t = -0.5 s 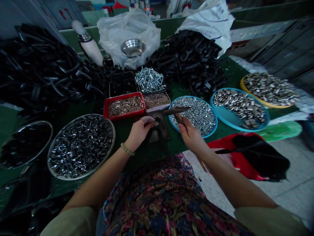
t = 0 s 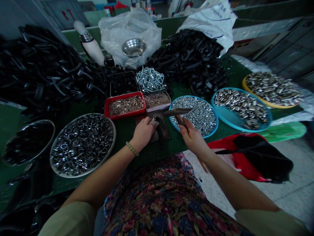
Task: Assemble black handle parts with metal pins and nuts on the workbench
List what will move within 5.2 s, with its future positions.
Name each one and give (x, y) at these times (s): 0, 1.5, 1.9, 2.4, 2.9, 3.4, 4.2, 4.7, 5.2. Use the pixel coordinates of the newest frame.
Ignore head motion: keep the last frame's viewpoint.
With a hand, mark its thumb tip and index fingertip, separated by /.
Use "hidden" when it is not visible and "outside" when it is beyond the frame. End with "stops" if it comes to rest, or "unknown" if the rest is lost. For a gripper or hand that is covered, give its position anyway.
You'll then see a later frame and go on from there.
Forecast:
wooden-handled hammer: (183, 125) (212, 132) stops
black handle assembly with lever: (160, 125) (153, 127) (151, 126) (154, 124) (155, 136) (15, 181) hidden hidden hidden
silver bolt: hidden hidden hidden hidden hidden hidden (145, 117) (163, 121) (151, 121)
left hand: (155, 126)/(153, 127) (48, 123)/(44, 129) (63, 120)/(63, 118) (136, 126)/(135, 123) (151, 148)/(154, 142) outside (115, 92)/(116, 92) (125, 87)/(123, 83) (146, 122)/(145, 116)
right hand: (180, 126)/(178, 118) (165, 131)/(172, 132) (157, 128)/(161, 127) (163, 127)/(162, 132) (155, 144)/(154, 136) (134, 89)/(141, 90) (142, 120)/(144, 118) (160, 123)/(160, 121) (150, 124)/(148, 121)

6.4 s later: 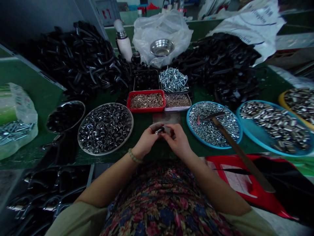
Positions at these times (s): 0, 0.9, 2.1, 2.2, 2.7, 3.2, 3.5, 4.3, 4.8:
silver bolt: (159, 130) (160, 137) (163, 133) (161, 137) (230, 133) (214, 136) (196, 134) (178, 128) (173, 133)
small black plastic cap: (162, 130) (163, 136) hidden hidden (232, 140) (217, 141) (200, 142) (186, 134) (180, 138)
small silver nut: hidden hidden hidden hidden hidden (210, 124) (194, 129) (172, 123) (172, 130)
left hand: (165, 134)/(164, 125) (159, 135)/(163, 131) (121, 117)/(119, 118) (142, 122)/(140, 121) (214, 126)/(216, 125) (211, 126)/(211, 122) (197, 132)/(195, 129) (171, 123)/(180, 117) (175, 127)/(175, 125)
right hand: (163, 133)/(163, 127) (165, 130)/(169, 133) (167, 142)/(162, 139) (168, 148)/(161, 145) (231, 144)/(231, 135) (218, 143)/(216, 137) (203, 144)/(197, 138) (186, 134)/(184, 131) (180, 137)/(177, 134)

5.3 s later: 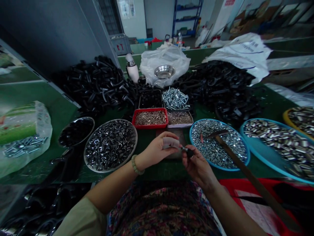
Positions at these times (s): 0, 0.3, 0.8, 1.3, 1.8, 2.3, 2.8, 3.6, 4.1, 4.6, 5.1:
silver bolt: (183, 149) (176, 153) (180, 156) (182, 153) (180, 152) (180, 148) (179, 145) (178, 148) (179, 154) hidden hidden
small black plastic cap: (189, 153) (180, 161) (186, 162) (190, 158) (188, 157) (186, 157) (184, 151) (182, 155) (184, 159) (186, 170) (180, 162)
small silver nut: (182, 147) (176, 153) (179, 156) (180, 152) (178, 150) (178, 147) (178, 143) (178, 146) (179, 152) hidden hidden
black handle body: hidden hidden hidden hidden hidden hidden hidden (142, 126) (168, 149) (173, 157) (170, 154)
left hand: (180, 150)/(181, 148) (176, 151)/(177, 148) (177, 152)/(177, 150) (177, 154)/(179, 150) (175, 150)/(178, 145) (177, 159)/(186, 149) (135, 115)/(131, 110) (143, 116)/(143, 113) (180, 149)/(174, 139) (180, 169)/(177, 150) (178, 161)/(172, 148)
right hand: (190, 156)/(187, 148) (184, 162)/(180, 158) (188, 163)/(184, 158) (192, 161)/(185, 154) (189, 160)/(183, 153) (188, 156)/(186, 151) (185, 153)/(185, 148) (183, 157)/(180, 150) (185, 162)/(181, 155) (187, 171)/(183, 166) (181, 163)/(179, 154)

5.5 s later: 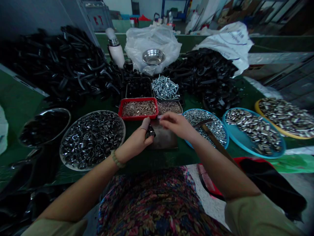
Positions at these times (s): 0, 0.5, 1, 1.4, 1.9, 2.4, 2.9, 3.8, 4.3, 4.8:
wooden-handled hammer: (217, 143) (217, 143) (217, 143) (217, 143) (208, 131) (175, 131) (231, 143) stops
black handle body: (150, 132) (160, 137) (161, 134) (161, 135) (161, 134) (161, 134) (161, 125) (160, 132) stops
shiny metal sleeve: hidden hidden hidden hidden hidden hidden hidden hidden (233, 123) (172, 128)
left hand: (156, 137)/(155, 120) (160, 142)/(165, 134) (161, 142)/(161, 129) (161, 142)/(161, 128) (161, 142)/(161, 128) (161, 141)/(160, 125) (157, 116)/(167, 117) (156, 119)/(159, 120) (171, 131)/(160, 118) unknown
right hand: (157, 122)/(157, 122) (146, 102)/(144, 103) (168, 130)/(165, 130) (165, 130)/(164, 130) (208, 133)/(210, 129) (175, 133)/(172, 129) (230, 123)/(226, 121) (257, 122)/(261, 120) (235, 116)/(236, 119) (176, 128)/(176, 126)

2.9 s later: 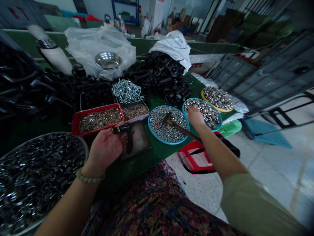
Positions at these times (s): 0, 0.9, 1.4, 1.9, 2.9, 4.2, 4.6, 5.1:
black handle body: (126, 132) (128, 140) (130, 139) (127, 138) (121, 137) (128, 146) (127, 144) (126, 148)
shiny metal sleeve: hidden hidden (188, 113) (139, 132) (116, 129) (128, 137) (133, 139) (134, 139)
black curved lever: hidden hidden hidden hidden (179, 94) (141, 141) (120, 137) (126, 137)
left hand: (116, 126)/(130, 123) (119, 129)/(124, 127) (137, 136)/(125, 125) unknown
right hand: (187, 114)/(184, 112) (202, 108)/(204, 106) (187, 107)/(189, 110) (139, 133)/(139, 130) (178, 91)/(177, 89) (133, 123)/(130, 135) (112, 115)/(111, 116) (132, 127)/(132, 128)

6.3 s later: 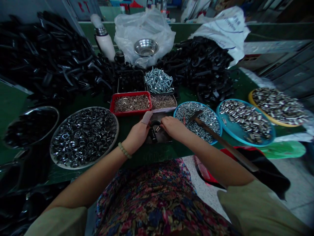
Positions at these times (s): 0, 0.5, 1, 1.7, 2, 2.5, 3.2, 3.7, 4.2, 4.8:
wooden-handled hammer: (219, 139) (219, 139) (219, 139) (219, 139) (219, 139) (219, 139) (173, 128) (185, 126) (206, 115) (206, 115)
black curved lever: (154, 123) (155, 123) (156, 123) (157, 122) (158, 122) (159, 124) (155, 122) (156, 123) (159, 134) (161, 133)
left hand: (149, 127)/(152, 112) (155, 127)/(164, 121) (151, 124)/(160, 108) (160, 132)/(157, 127) (161, 130)/(159, 126) (161, 129)/(159, 118) (150, 135)/(154, 125) (150, 137)/(153, 126) (151, 131)/(152, 133) (160, 97)/(161, 100)
right hand: (161, 125)/(162, 125) (163, 125)/(161, 126) (161, 125)/(162, 124) (162, 125)/(163, 125) (163, 125)/(163, 125) (177, 124)/(177, 116) (172, 128)/(168, 124) (178, 124)/(177, 119) (186, 120)/(182, 118) (165, 102)/(165, 101)

